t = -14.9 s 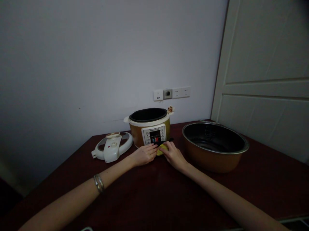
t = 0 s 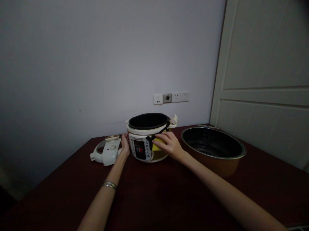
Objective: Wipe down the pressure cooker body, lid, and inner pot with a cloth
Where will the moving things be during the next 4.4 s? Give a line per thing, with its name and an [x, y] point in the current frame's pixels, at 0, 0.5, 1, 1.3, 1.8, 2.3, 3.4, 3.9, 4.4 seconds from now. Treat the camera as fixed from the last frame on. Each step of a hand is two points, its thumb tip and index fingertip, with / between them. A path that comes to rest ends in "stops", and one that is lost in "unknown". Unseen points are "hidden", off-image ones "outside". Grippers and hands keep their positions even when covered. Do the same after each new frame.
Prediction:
yellow cloth with black trim: [158, 142] [162, 163] [162, 148] [163, 155] [166, 143] [166, 148] [189, 122] [178, 126] [177, 128]
right hand: [160, 144]/[153, 141] [162, 162]/[157, 160] [167, 149]/[158, 145] [166, 153]/[159, 150] [164, 154]/[156, 146] [166, 156]/[156, 152] [192, 116]/[188, 117] [172, 116]/[172, 119] [175, 118]/[174, 119]

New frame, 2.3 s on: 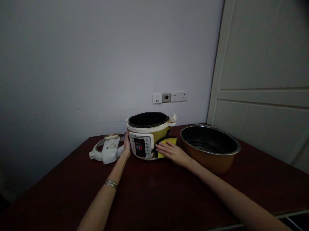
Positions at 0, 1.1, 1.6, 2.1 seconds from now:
yellow cloth with black trim: [166, 146] [188, 121] [177, 124] [176, 126]
right hand: [165, 153]/[156, 150] [191, 115]/[187, 115] [171, 115]/[171, 117] [174, 116]/[173, 118]

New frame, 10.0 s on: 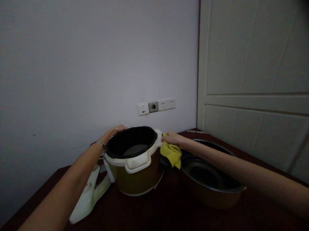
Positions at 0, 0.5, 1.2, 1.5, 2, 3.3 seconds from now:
yellow cloth with black trim: [170, 154] [184, 162] [163, 227] [157, 204] [158, 160] [150, 186]
left hand: [127, 131]/[127, 132] [106, 113]/[111, 114] [91, 149]/[94, 153] [96, 155]/[99, 160] [102, 154]/[102, 164] [102, 159]/[106, 161]
right hand: [161, 142]/[162, 142] [171, 139]/[171, 148] [157, 192]/[159, 207] [157, 199]/[159, 184] [158, 171]/[153, 157] [156, 190]/[147, 187]

